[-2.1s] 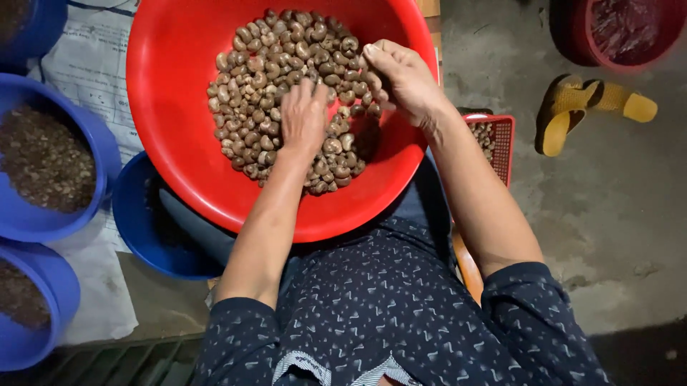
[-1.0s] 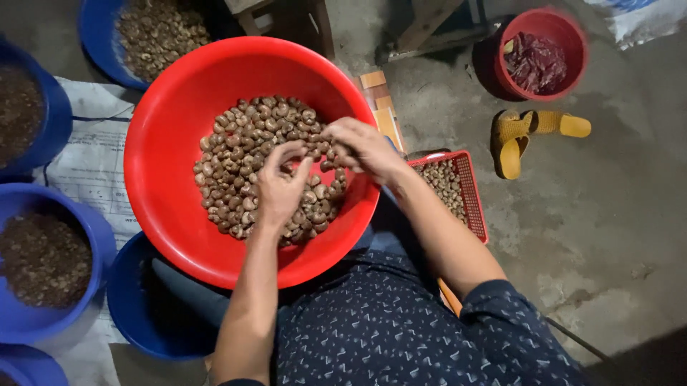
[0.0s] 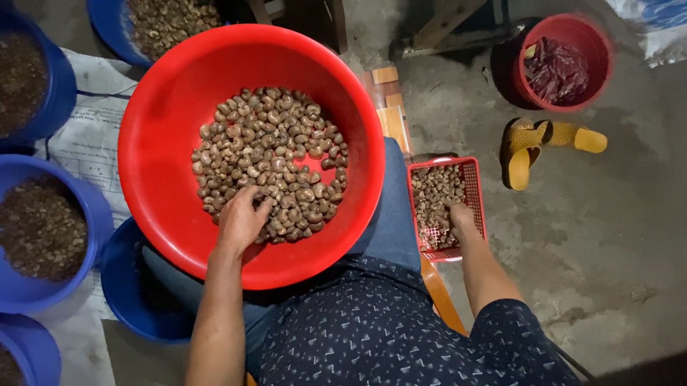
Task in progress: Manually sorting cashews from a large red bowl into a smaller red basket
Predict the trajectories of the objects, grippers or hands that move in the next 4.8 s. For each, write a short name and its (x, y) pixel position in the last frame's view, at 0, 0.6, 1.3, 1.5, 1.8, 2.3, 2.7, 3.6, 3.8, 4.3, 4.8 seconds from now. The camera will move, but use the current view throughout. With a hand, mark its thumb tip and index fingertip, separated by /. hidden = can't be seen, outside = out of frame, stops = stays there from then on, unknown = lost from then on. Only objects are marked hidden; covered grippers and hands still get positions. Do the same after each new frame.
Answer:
left hand: (265, 203)/(263, 197) (267, 202)/(264, 196) (271, 202)/(263, 192) (274, 201)/(266, 193) (271, 203)/(265, 196) (268, 195)/(265, 190) (276, 182)/(278, 177) (318, 154)/(311, 145) (308, 151)/(304, 151) (281, 138)/(278, 147) (301, 166)/(299, 160)
right hand: (441, 199)/(445, 203) (433, 139)/(432, 125) (300, 174)/(276, 171) (317, 156)/(297, 138) (332, 151)/(320, 135) (341, 169)/(332, 146) (360, 132)/(346, 113) (357, 129)/(350, 116) (358, 128)/(350, 116) (356, 129)/(348, 117) (354, 131)/(344, 119)

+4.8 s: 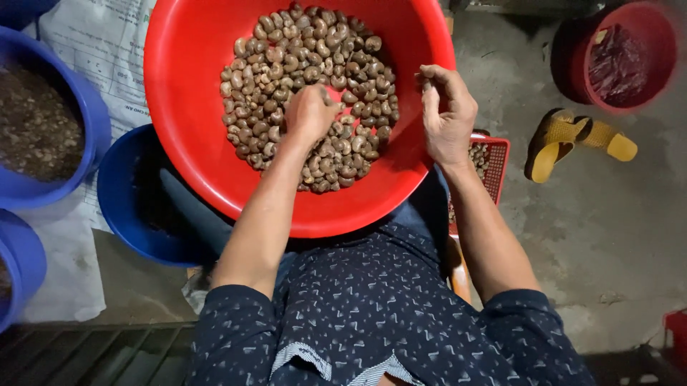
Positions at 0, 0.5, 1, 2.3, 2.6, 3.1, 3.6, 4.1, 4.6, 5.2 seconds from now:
left hand: (333, 109)/(332, 102) (341, 114)/(331, 116) (312, 95)/(314, 94) (316, 101)/(307, 92) (257, 89)/(261, 79) (279, 106)/(279, 105) (305, 131)/(302, 127) (334, 130)/(323, 130) (337, 135)/(324, 130) (327, 111)/(318, 112)
right hand: (429, 87)/(425, 70) (358, 83)/(363, 76) (352, 68)/(347, 56) (338, 99)/(339, 82) (295, 135)/(279, 113) (362, 103)/(345, 66) (386, 128)/(382, 121) (398, 117)/(389, 92) (396, 118)/(393, 97) (397, 119)/(393, 99)

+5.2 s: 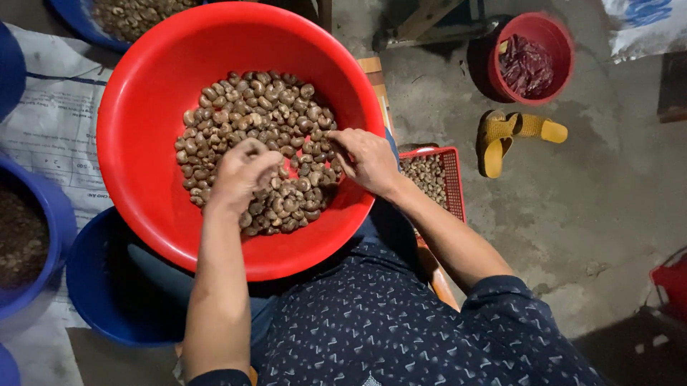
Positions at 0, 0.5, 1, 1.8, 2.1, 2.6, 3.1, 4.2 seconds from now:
left hand: (277, 157)/(270, 159) (247, 158)/(252, 159) (290, 188)/(286, 179) (261, 170)/(253, 162) (272, 170)/(273, 164) (282, 178)/(279, 173) (243, 142)/(250, 151) (281, 177)/(278, 179)
right hand: (340, 151)/(331, 135) (339, 151)/(324, 131) (332, 149)/(319, 134) (301, 157)/(294, 146) (297, 130)/(282, 121) (302, 120)/(307, 131) (302, 175)/(312, 174) (297, 163)/(305, 153)

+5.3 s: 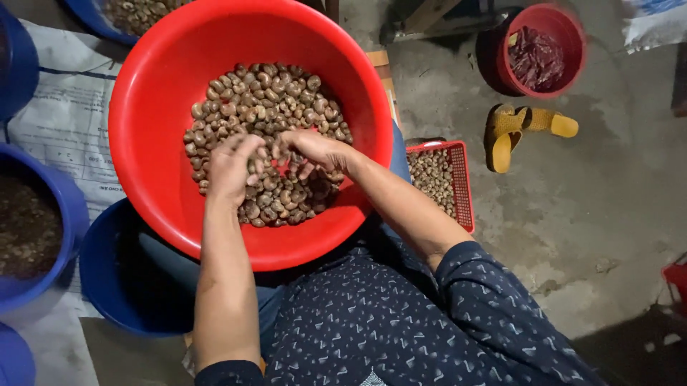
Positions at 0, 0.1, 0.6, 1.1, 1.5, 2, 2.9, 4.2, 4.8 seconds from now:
second handful of cashews: (255, 164) (263, 171) (257, 167) (248, 162) (257, 166) (258, 169) (276, 185) (298, 170) (434, 166)
left hand: (258, 139)/(259, 142) (267, 150)/(271, 154) (297, 181)/(291, 176) (241, 141)/(252, 136) (256, 142)/(255, 132) (267, 149)/(266, 144) (276, 190)/(272, 183) (299, 156)/(293, 144) (266, 193)/(264, 184)
right hand: (274, 144)/(275, 157) (279, 131)/(287, 149) (303, 119)/(305, 122) (302, 169)/(304, 159) (294, 167)/(305, 154) (294, 106)/(292, 125) (284, 143)/(287, 156) (302, 125)/(301, 163) (448, 145)/(429, 150)

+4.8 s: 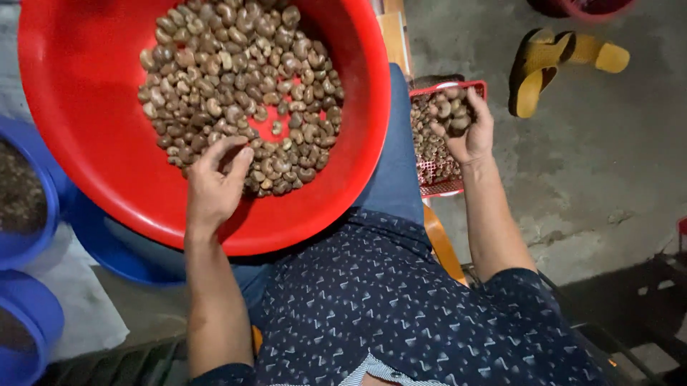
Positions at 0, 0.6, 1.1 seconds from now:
second handful of cashews: (453, 112) (462, 130) hidden
left hand: (248, 153)/(246, 141) (277, 136)/(277, 125) (253, 98)/(261, 86)
right hand: (474, 86)/(449, 90) (451, 128)/(461, 124) (368, 77)/(356, 56)

